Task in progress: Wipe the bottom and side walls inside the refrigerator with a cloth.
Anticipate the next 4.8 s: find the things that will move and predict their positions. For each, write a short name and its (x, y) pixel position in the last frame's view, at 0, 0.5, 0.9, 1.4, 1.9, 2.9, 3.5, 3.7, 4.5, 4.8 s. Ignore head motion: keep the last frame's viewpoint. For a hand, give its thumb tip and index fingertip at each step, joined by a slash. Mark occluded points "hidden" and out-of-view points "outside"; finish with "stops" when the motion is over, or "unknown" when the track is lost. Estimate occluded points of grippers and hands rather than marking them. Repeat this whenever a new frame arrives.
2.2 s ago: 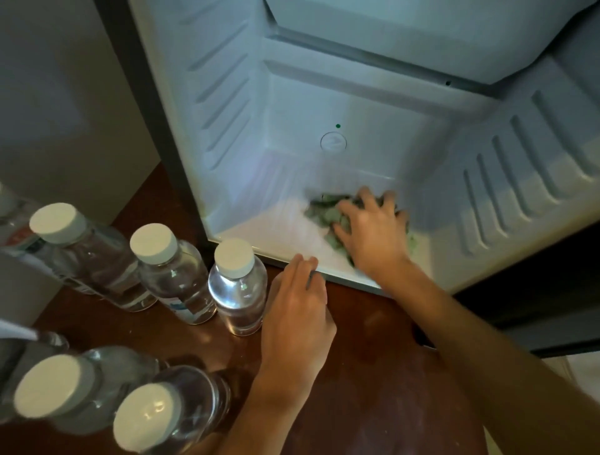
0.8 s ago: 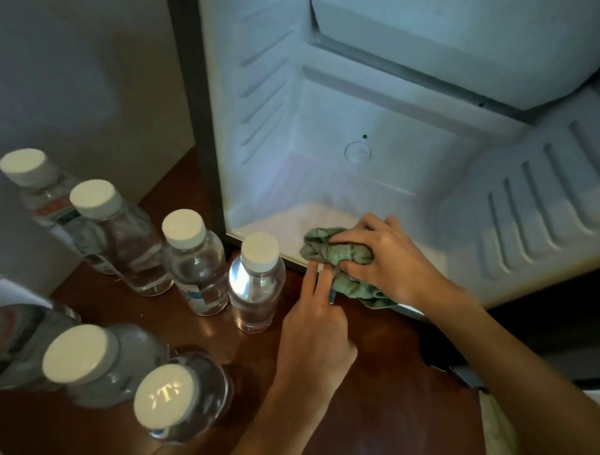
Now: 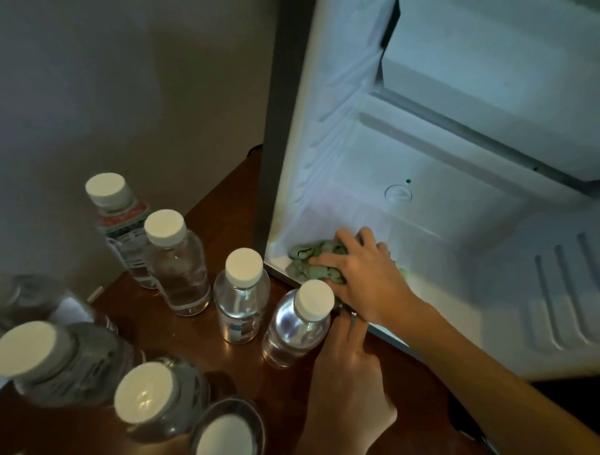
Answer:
green cloth: (321, 262) (324, 232) (329, 215) (409, 239) (414, 299) (372, 245) (404, 299) (435, 271) (322, 217) (328, 272)
left hand: (374, 397)/(370, 388) (368, 408)/(364, 396) unknown
right hand: (317, 282)/(307, 258) (320, 237)/(314, 219) (330, 215)/(329, 204) (413, 242)/(418, 232) (418, 308)/(430, 293) (375, 244)/(383, 238) (401, 310)/(408, 283) (435, 276)/(449, 264) (317, 219)/(322, 204) (329, 285)/(318, 265)

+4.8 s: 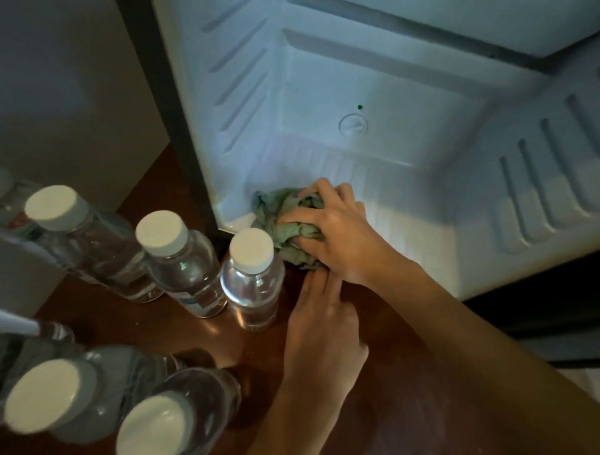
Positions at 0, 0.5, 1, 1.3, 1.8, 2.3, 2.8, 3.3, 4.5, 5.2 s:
green cloth: (289, 223) (403, 221) (341, 159) (272, 185) (319, 216) (320, 168) outside outside outside outside
left hand: (346, 345)/(346, 341) (342, 333)/(349, 334) (342, 326)/(351, 335) (360, 340)/(365, 349) (447, 317)/(468, 314) unknown
right hand: (293, 236)/(277, 218) (412, 235)/(422, 220) (331, 170)/(349, 152) (268, 195)/(265, 165) (313, 235)/(312, 204) (324, 137)/(321, 143) outside outside outside unknown

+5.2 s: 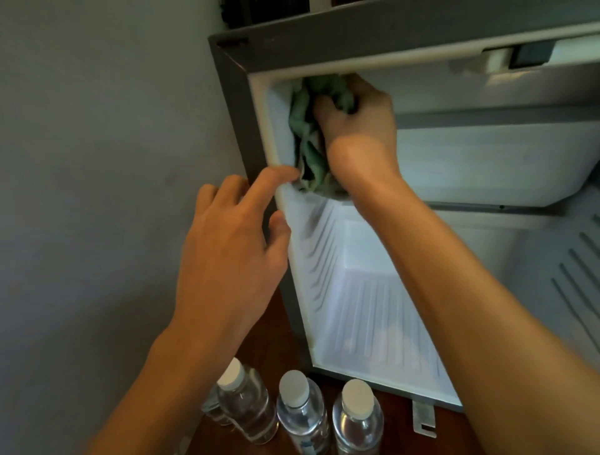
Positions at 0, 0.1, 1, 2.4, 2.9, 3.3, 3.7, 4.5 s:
green cloth: (315, 136) (310, 159) (325, 225) (341, 237) (341, 259) (337, 310) (347, 257) (346, 274)
left hand: (274, 213)/(292, 172) (257, 223)/(287, 187) (292, 210)/(271, 236) (314, 247)/(322, 224) (313, 245)/(324, 225) (314, 244)/(327, 223) (316, 251)/(329, 238) (316, 252)/(324, 242)
right hand: (314, 91)/(311, 87) (304, 132)/(306, 121) (325, 210)/(323, 196) (343, 218)/(340, 222) (343, 242)/(344, 243) (336, 292)/(340, 289) (354, 238)/(348, 239) (348, 262)/(342, 239)

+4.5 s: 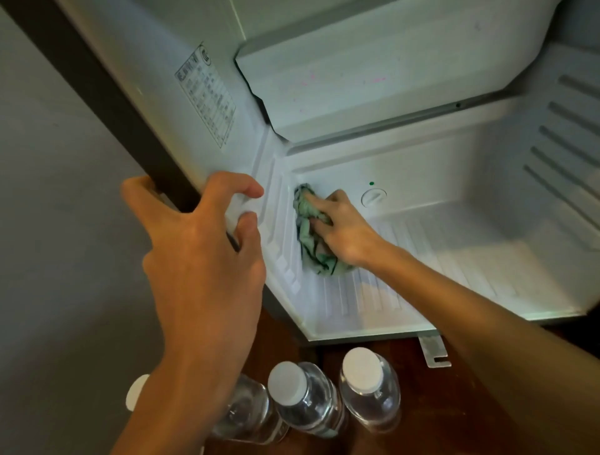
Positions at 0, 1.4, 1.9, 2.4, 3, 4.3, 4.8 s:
green cloth: (315, 233) (330, 290) (322, 239) (315, 254) (334, 264) (329, 231) (360, 327)
left hand: (262, 214)/(268, 198) (260, 212)/(263, 198) (259, 215)/(260, 204) (254, 210)/(258, 204) (258, 211)/(258, 207) (253, 211)/(253, 205) (246, 212)/(244, 203)
right hand: (314, 218)/(300, 196) (330, 290)/(293, 259) (310, 204)/(298, 190) (300, 218)/(295, 216) (301, 217)/(305, 203) (298, 181)/(299, 191) (326, 253)/(327, 257)

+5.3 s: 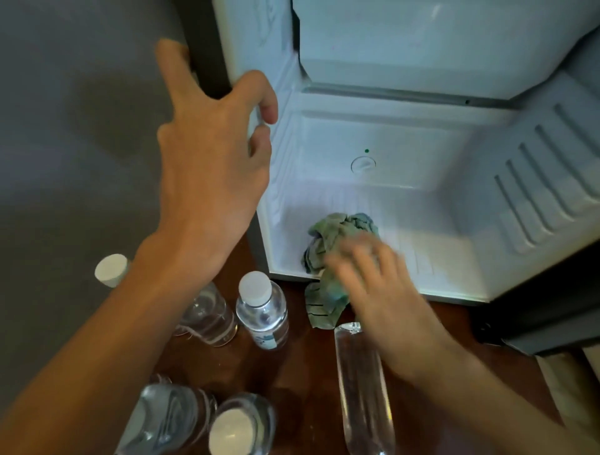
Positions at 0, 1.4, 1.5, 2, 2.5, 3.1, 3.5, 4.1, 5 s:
green cloth: (336, 258) (336, 258) (336, 258) (319, 172) (295, 206) (301, 221) (304, 158) (301, 83) (378, 51)
left hand: (262, 120)/(267, 116) (262, 126)/(272, 116) (262, 124)/(273, 116) (271, 125)/(278, 111) (265, 126)/(269, 120) (266, 126)/(274, 121) (269, 127)/(273, 118) (285, 124)/(284, 83) outside
right hand: (379, 310)/(334, 257) (335, 391)/(327, 311) (373, 291)/(363, 261) (323, 149)/(322, 121) (290, 202)/(283, 168) (291, 198)/(285, 172) (315, 133)/(301, 108) (297, 53)/outside (342, 74)/(323, 22)

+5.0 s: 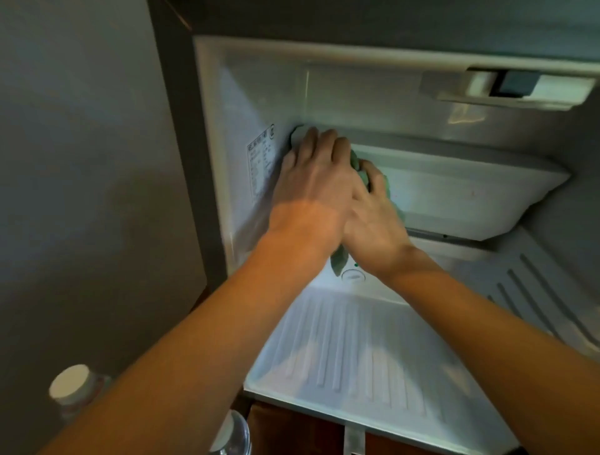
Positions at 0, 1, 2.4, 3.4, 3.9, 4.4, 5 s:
green cloth: (356, 202) (334, 196) (448, 222) (494, 200) (369, 183) (362, 175) (472, 197)
left hand: (337, 166)/(342, 133) (314, 150)/(332, 119) (304, 189)/(331, 131) (312, 170)/(337, 124) (321, 167)/(314, 118) (312, 169)/(309, 128) (319, 196)/(314, 139)
right hand: (330, 208)/(313, 175) (314, 209)/(309, 170) (467, 221)/(520, 201) (481, 125)/(515, 106) (326, 108)/(339, 99) (344, 110)/(344, 88) (463, 128)/(486, 98)

